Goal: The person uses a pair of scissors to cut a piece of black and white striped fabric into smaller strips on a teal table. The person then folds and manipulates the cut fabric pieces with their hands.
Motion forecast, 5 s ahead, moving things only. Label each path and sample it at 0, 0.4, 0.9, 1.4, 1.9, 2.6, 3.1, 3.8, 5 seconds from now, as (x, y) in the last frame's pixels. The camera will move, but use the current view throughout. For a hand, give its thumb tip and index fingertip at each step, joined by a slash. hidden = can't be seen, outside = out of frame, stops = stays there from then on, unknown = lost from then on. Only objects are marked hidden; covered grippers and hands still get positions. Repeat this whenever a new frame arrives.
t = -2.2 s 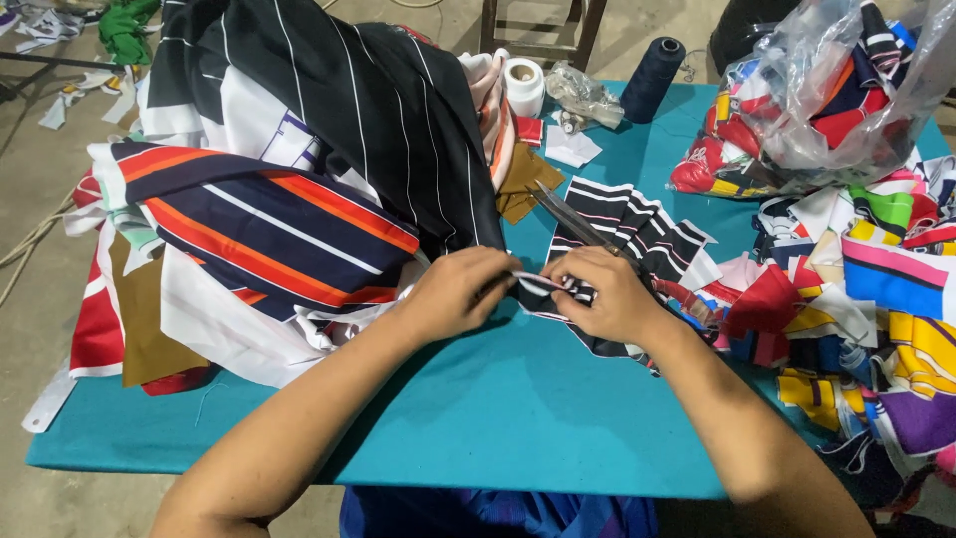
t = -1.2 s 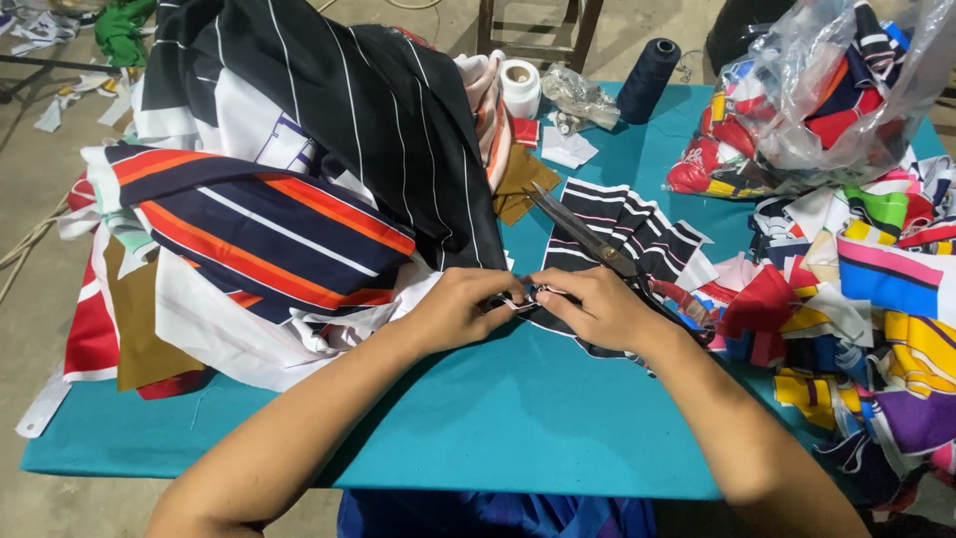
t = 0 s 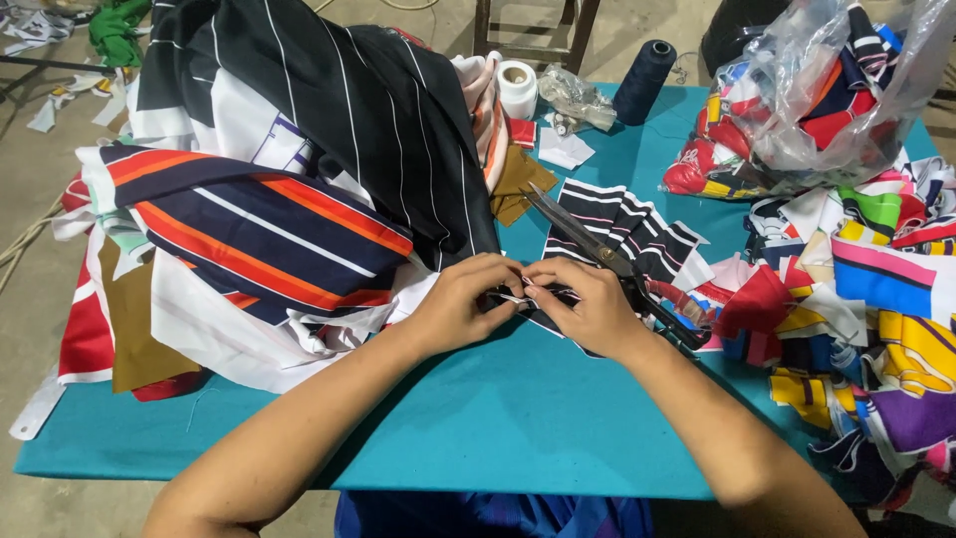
small black and white striped fabric strip: (520, 294) (523, 292) (534, 293) (529, 292) (535, 295) (528, 295) (516, 282) (530, 260) (545, 277)
left hand: (523, 302)/(519, 296) (517, 294)/(516, 291) (510, 285)/(518, 287) (508, 296)/(516, 279) (511, 279)/(518, 270) (511, 293)/(513, 287) (493, 259)/(494, 253) (490, 253)/(485, 221) (509, 297)/(521, 281)
right hand: (528, 286)/(522, 276) (537, 288)/(538, 285) (529, 298)/(522, 287) (527, 293)/(521, 289) (536, 278)/(529, 282) (532, 283)/(523, 287) (525, 300)/(563, 313) (567, 263)/(561, 268) (584, 252)/(578, 244)

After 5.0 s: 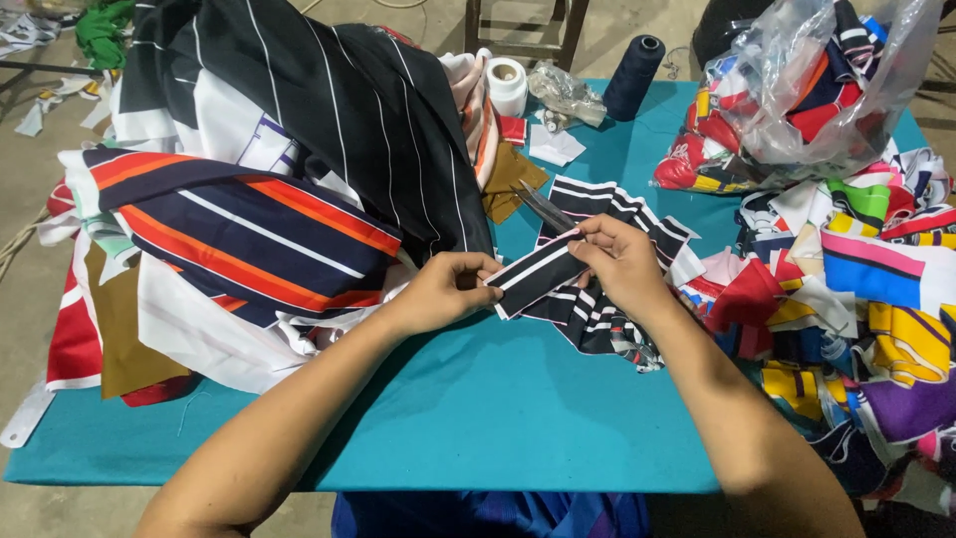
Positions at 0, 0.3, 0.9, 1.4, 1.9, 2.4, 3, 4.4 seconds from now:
small black and white striped fabric strip: (538, 273) (538, 274) (536, 274) (543, 276) (521, 288) (523, 293) (542, 298) (521, 295)
left hand: (502, 294)/(513, 278) (501, 292)/(511, 283) (501, 296)/(512, 283) (505, 297)/(520, 294) (507, 297)/(518, 279) (509, 299)/(514, 263) (517, 305)/(535, 289) (507, 304)/(509, 294)
right hand: (576, 248)/(570, 240) (572, 249)/(570, 239) (574, 248)/(575, 237) (575, 240)/(573, 233) (535, 269)/(532, 264) (531, 282)/(526, 255) (533, 300)/(522, 285) (523, 298)/(520, 286)

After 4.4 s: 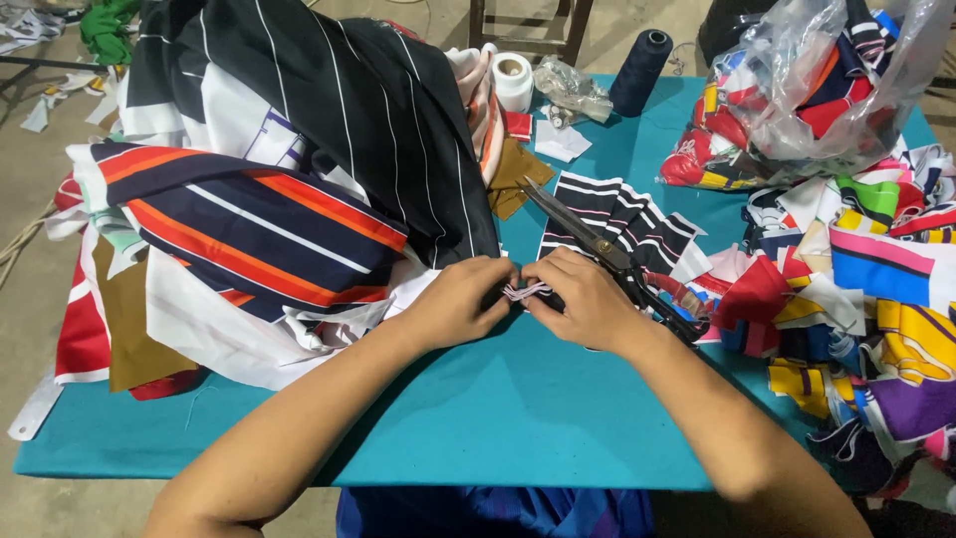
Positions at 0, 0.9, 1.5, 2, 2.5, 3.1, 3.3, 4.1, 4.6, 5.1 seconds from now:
left hand: (510, 300)/(513, 290) (511, 297)/(509, 288) (511, 283)/(512, 285) (513, 278)/(520, 284) (512, 278)/(518, 284) (511, 281)/(518, 275) (515, 289)/(520, 276) (510, 273)/(519, 261) (500, 267)/(513, 264) (509, 280)/(513, 261)
right hand: (527, 295)/(523, 283) (524, 293)/(521, 285) (535, 279)/(527, 271) (538, 273)/(529, 275) (531, 278)/(529, 277) (534, 277)/(526, 269) (535, 277)/(526, 270) (538, 279)/(519, 271) (540, 277)/(518, 277) (521, 288)/(519, 260)

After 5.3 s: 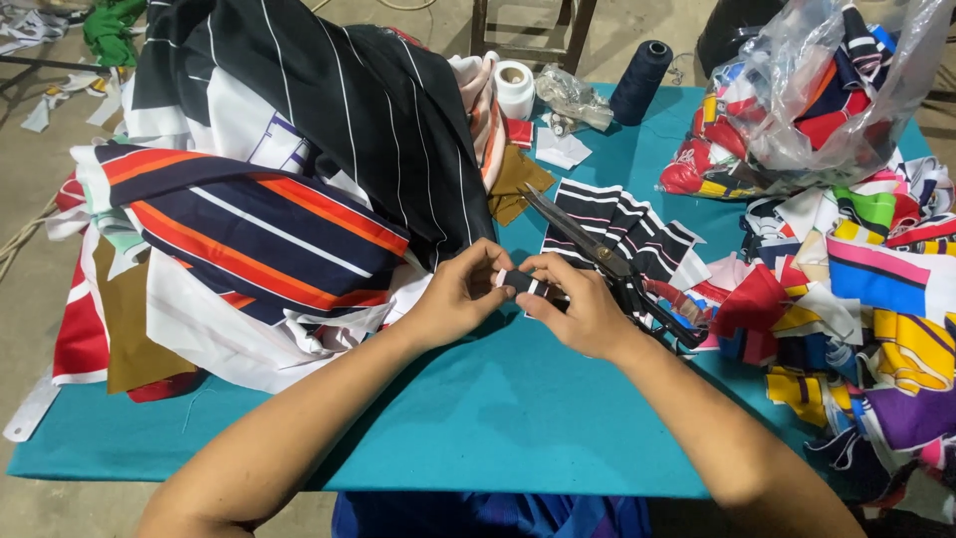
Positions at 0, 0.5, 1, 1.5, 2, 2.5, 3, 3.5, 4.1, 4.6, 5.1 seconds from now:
small black and white striped fabric strip: (521, 282) (522, 272) (524, 273) (530, 276) (531, 277) (526, 282) (577, 262) (517, 278) (525, 283) (549, 275) (619, 223)
left hand: (510, 292)/(514, 269) (519, 288)/(515, 272) (515, 287)/(518, 269) (516, 288)/(521, 269) (520, 293)/(522, 245) (521, 287)/(524, 274) (526, 291)/(523, 280) (513, 278)/(520, 282) (515, 288)/(524, 282) (538, 283)/(542, 285) (603, 214)/(602, 228)
right hand: (519, 295)/(521, 272) (530, 279)/(531, 269) (530, 281)/(526, 271) (530, 280)/(527, 268) (529, 285)/(526, 266) (523, 296)/(521, 278) (565, 259)/(563, 252) (527, 282)/(517, 271) (528, 282)/(523, 272) (551, 272)/(545, 265) (620, 231)/(640, 219)

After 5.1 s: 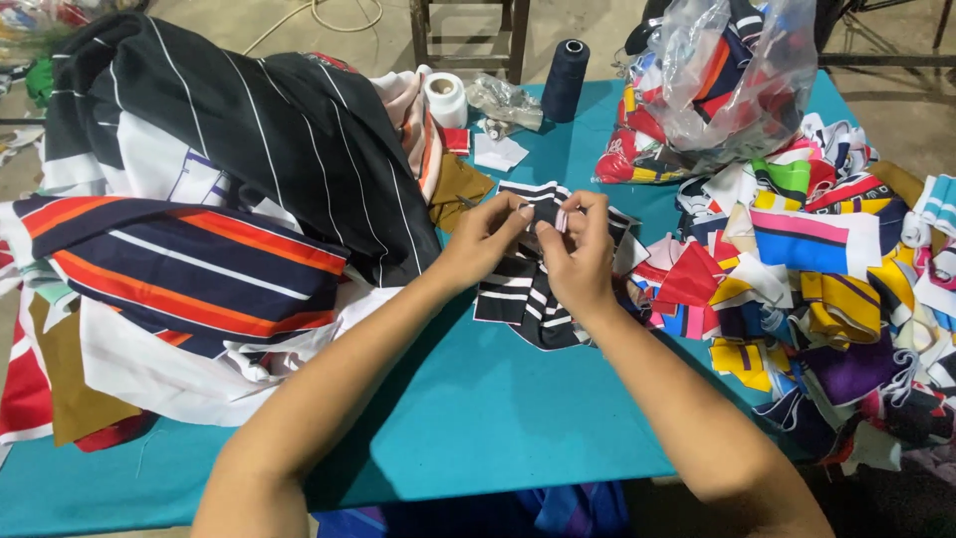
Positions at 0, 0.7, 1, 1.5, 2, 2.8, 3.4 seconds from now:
small black and white striped fabric strip: (544, 217) (569, 101) (715, 41) (726, 141) (765, 78) hidden hidden
clear plastic bag of fabric scraps: (713, 94) (713, 94) (713, 94) (732, 91) (731, 97) (722, 93) (722, 93)
left hand: (527, 210)/(529, 223) (533, 237)/(526, 250) (535, 243)/(529, 253) (703, 69)/(657, 104) (650, 79)/(662, 95) (610, 198)/(612, 195) (513, 307)/(508, 305)
right hand: (545, 224)/(562, 211) (582, 101)/(597, 112) (709, 51)/(726, 55) (735, 145)/(749, 158) (773, 89)/(789, 99) (703, 260)/(707, 216) (582, 277)/(577, 247)

